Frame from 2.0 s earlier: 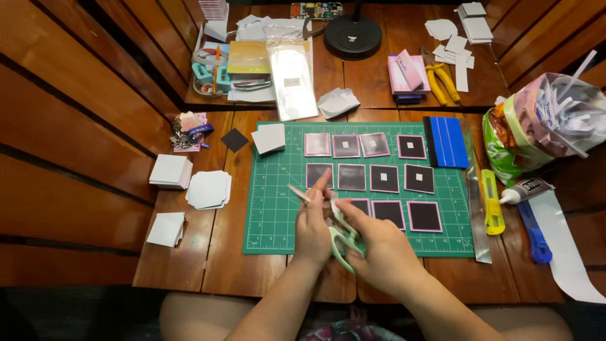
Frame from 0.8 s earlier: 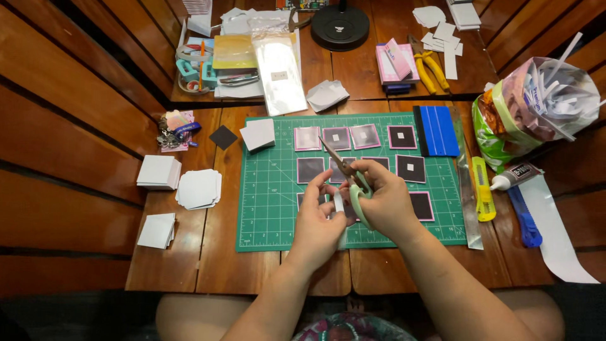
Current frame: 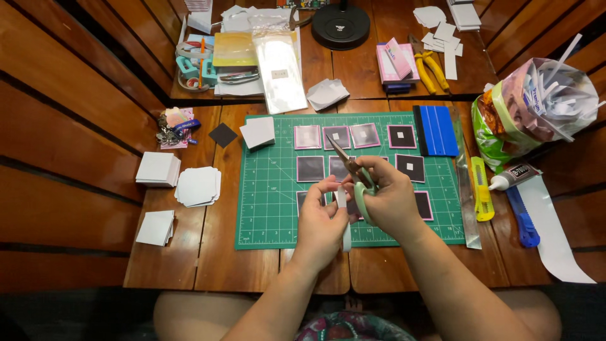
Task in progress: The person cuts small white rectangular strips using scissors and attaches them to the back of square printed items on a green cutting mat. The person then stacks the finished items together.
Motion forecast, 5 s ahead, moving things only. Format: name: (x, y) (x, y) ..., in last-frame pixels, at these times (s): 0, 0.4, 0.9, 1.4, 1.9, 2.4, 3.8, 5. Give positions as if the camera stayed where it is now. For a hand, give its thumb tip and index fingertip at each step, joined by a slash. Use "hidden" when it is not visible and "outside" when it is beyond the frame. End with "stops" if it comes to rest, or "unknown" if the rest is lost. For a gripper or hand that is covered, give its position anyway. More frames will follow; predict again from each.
scissors with mint green handles: (353, 171) (358, 164) (396, 180) (394, 196) (395, 194) (393, 193) (345, 173) (343, 147)
roll of white double-sided tape: (345, 220) (343, 222) (344, 224) (347, 228) (349, 229) (349, 229) (339, 236) (319, 236)
left hand: (347, 211)/(342, 187) (345, 212)/(341, 188) (343, 209)/(342, 190) (346, 204)/(343, 188) (348, 203)/(344, 189) (347, 204)/(344, 189) (342, 209)/(341, 183) (321, 209)/(306, 182)
right hand: (345, 183)/(349, 168) (336, 188)/(349, 163) (389, 208)/(386, 169) (402, 229)/(381, 190) (405, 228)/(384, 191) (406, 225)/(387, 192) (347, 183)/(339, 166) (343, 163)/(346, 145)

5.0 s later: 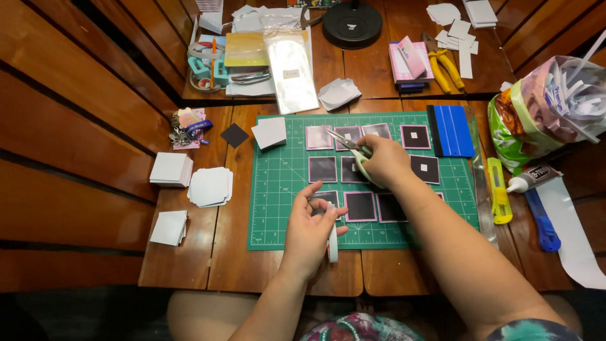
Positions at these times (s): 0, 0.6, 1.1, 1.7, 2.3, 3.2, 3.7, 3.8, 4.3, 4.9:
scissors with mint green handles: (355, 148) (356, 146) (356, 152) (354, 180) (357, 177) (403, 190) (403, 198) stops
roll of white double-sided tape: (332, 239) (334, 240) (336, 233) (348, 229) (348, 228) (351, 226) (355, 230) stops
left hand: (334, 211)/(319, 184) (336, 211)/(321, 185) (332, 223)/(320, 185) (348, 223)/(335, 182) (346, 217)/(341, 193) (351, 212)/(344, 193) (354, 208)/(350, 193) stops
right hand: (355, 164)/(358, 146) (357, 164)/(359, 145) (346, 172)/(348, 150) (339, 199)/(345, 177) (343, 197)/(348, 177) (405, 222)/(394, 183) (410, 231)/(391, 193) stops

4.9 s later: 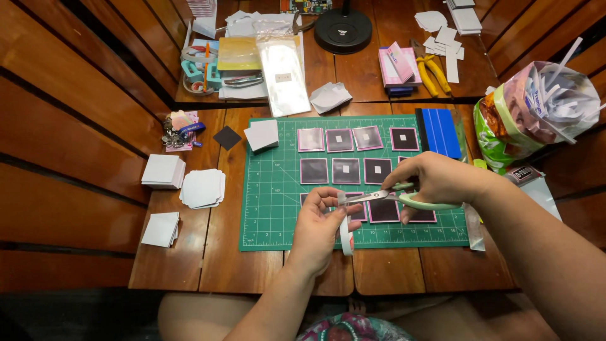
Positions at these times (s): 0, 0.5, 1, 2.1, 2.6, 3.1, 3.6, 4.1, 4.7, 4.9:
scissors with mint green handles: (388, 194) (388, 195) (394, 166) (333, 152) (310, 150) (308, 151) (308, 147) (309, 149) (318, 142) (333, 169)
roll of white double-sided tape: (345, 230) (345, 231) (345, 232) (330, 241) (330, 254) (327, 254) (326, 254) (326, 254) (320, 240) (320, 232)
small white tape piece: hidden (342, 197) (341, 191) hidden (314, 169) stops
left hand: (343, 207)/(341, 192) (345, 208)/(342, 194) (345, 208)/(339, 191) (333, 219)/(319, 189) (336, 231)/(330, 204) (332, 230)/(326, 202) (331, 231)/(324, 203) (330, 231)/(324, 204) (319, 231)/(312, 197) (317, 228)/(309, 190)
right hand: (402, 226)/(382, 193) (402, 227)/(382, 194) (397, 195)/(385, 164) (336, 168)/(326, 150) (316, 160)/(309, 150) (317, 161)/(310, 148) (314, 171)/(313, 142) (314, 173)/(315, 141) (315, 160)/(322, 141) (325, 190)/(325, 173)

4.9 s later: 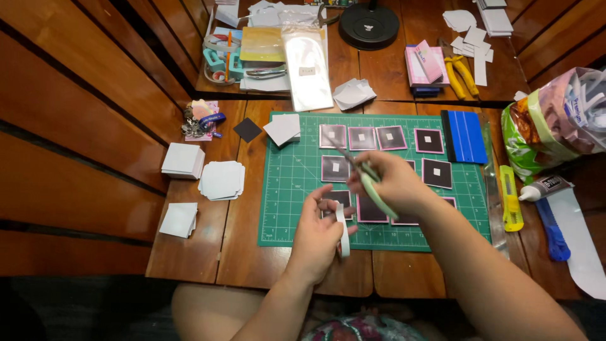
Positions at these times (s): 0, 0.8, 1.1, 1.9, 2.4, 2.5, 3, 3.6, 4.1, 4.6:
scissors with mint green handles: (359, 169) (367, 186) (380, 183) (376, 179) (420, 185) (424, 193) (419, 208) (415, 207) (416, 208) (424, 185)
roll of white double-sided tape: (343, 232) (362, 228) (369, 227) (370, 232) (369, 232) (370, 232) (370, 237) stops
left hand: (340, 228)/(332, 188) (366, 234)/(351, 187) (373, 229)/(353, 181) (374, 229)/(363, 198) (370, 228)/(364, 200) (371, 227)/(365, 200) (372, 220)/(369, 202) (372, 219)/(367, 201) (371, 222)/(368, 202) (373, 208)/(369, 193)
right hand: (349, 190)/(350, 172) (358, 204)/(360, 185) (364, 202)/(368, 185) (361, 203)/(369, 176) (413, 214)/(413, 178) (421, 223)/(415, 186) (427, 241)/(408, 203) (424, 241)/(405, 204) (426, 242)/(408, 210) (420, 199)/(399, 178)

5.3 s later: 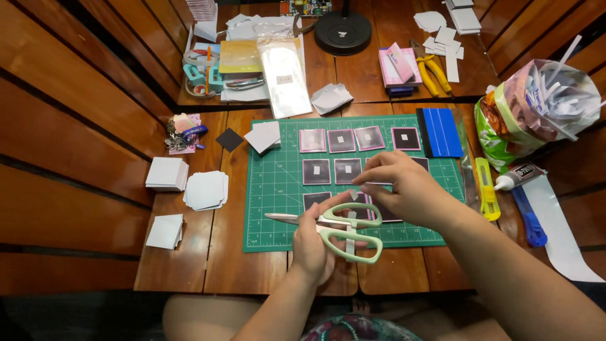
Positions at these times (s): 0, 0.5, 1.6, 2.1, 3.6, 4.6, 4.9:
scissors with mint green handles: (322, 224) (325, 224) (315, 227) (317, 225) (320, 226) (370, 192) (369, 193)
small white tape piece: (354, 194) (358, 194) (421, 204) stops
left hand: (315, 204)/(351, 195) (322, 204)/(353, 193) (314, 206)/(339, 188) (316, 205)/(338, 187) (317, 205)/(341, 184) (351, 240)/(342, 191) (356, 240)/(345, 189)
right hand: (362, 190)/(354, 186) (360, 195)/(363, 194) (424, 199)/(427, 203) (422, 200)/(424, 203) (355, 251)/(345, 217) (354, 216)/(366, 190) (351, 214)/(364, 191)

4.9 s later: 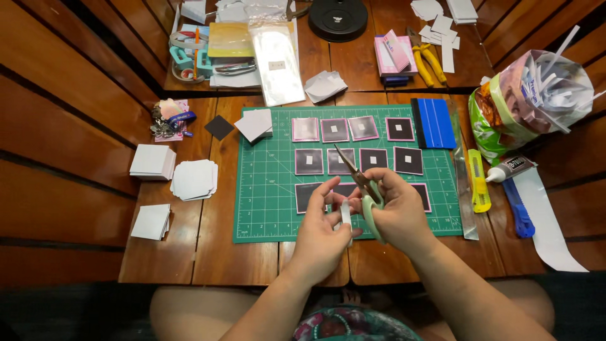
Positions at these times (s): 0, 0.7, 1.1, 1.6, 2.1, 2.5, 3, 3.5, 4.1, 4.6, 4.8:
scissors with mint green handles: (363, 183) (357, 175) (383, 163) (405, 195) (396, 199) (394, 197) (394, 198) (395, 165) (319, 224) (322, 225) (316, 222)
small white tape piece: hidden hidden hidden hidden hidden hidden (346, 200) (343, 186) (352, 189) (357, 188) (342, 182)
left hand: (349, 230)/(338, 179) (350, 221)/(348, 193) (345, 222)/(342, 197) (347, 211)/(343, 198) (351, 209)/(345, 198) (347, 212)/(344, 197) (348, 215)/(346, 196) (345, 208)/(342, 185) (316, 202)/(350, 189) (321, 203)/(354, 191) (311, 200)/(340, 182)
right hand: (344, 204)/(358, 181) (341, 194)/(351, 174) (366, 191)/(379, 161) (414, 229)/(395, 194) (408, 231)/(386, 198) (405, 229)/(384, 196) (402, 227)/(386, 197) (406, 193)/(391, 163) (363, 183)/(358, 171) (358, 192)/(362, 189) (386, 175)/(388, 174)

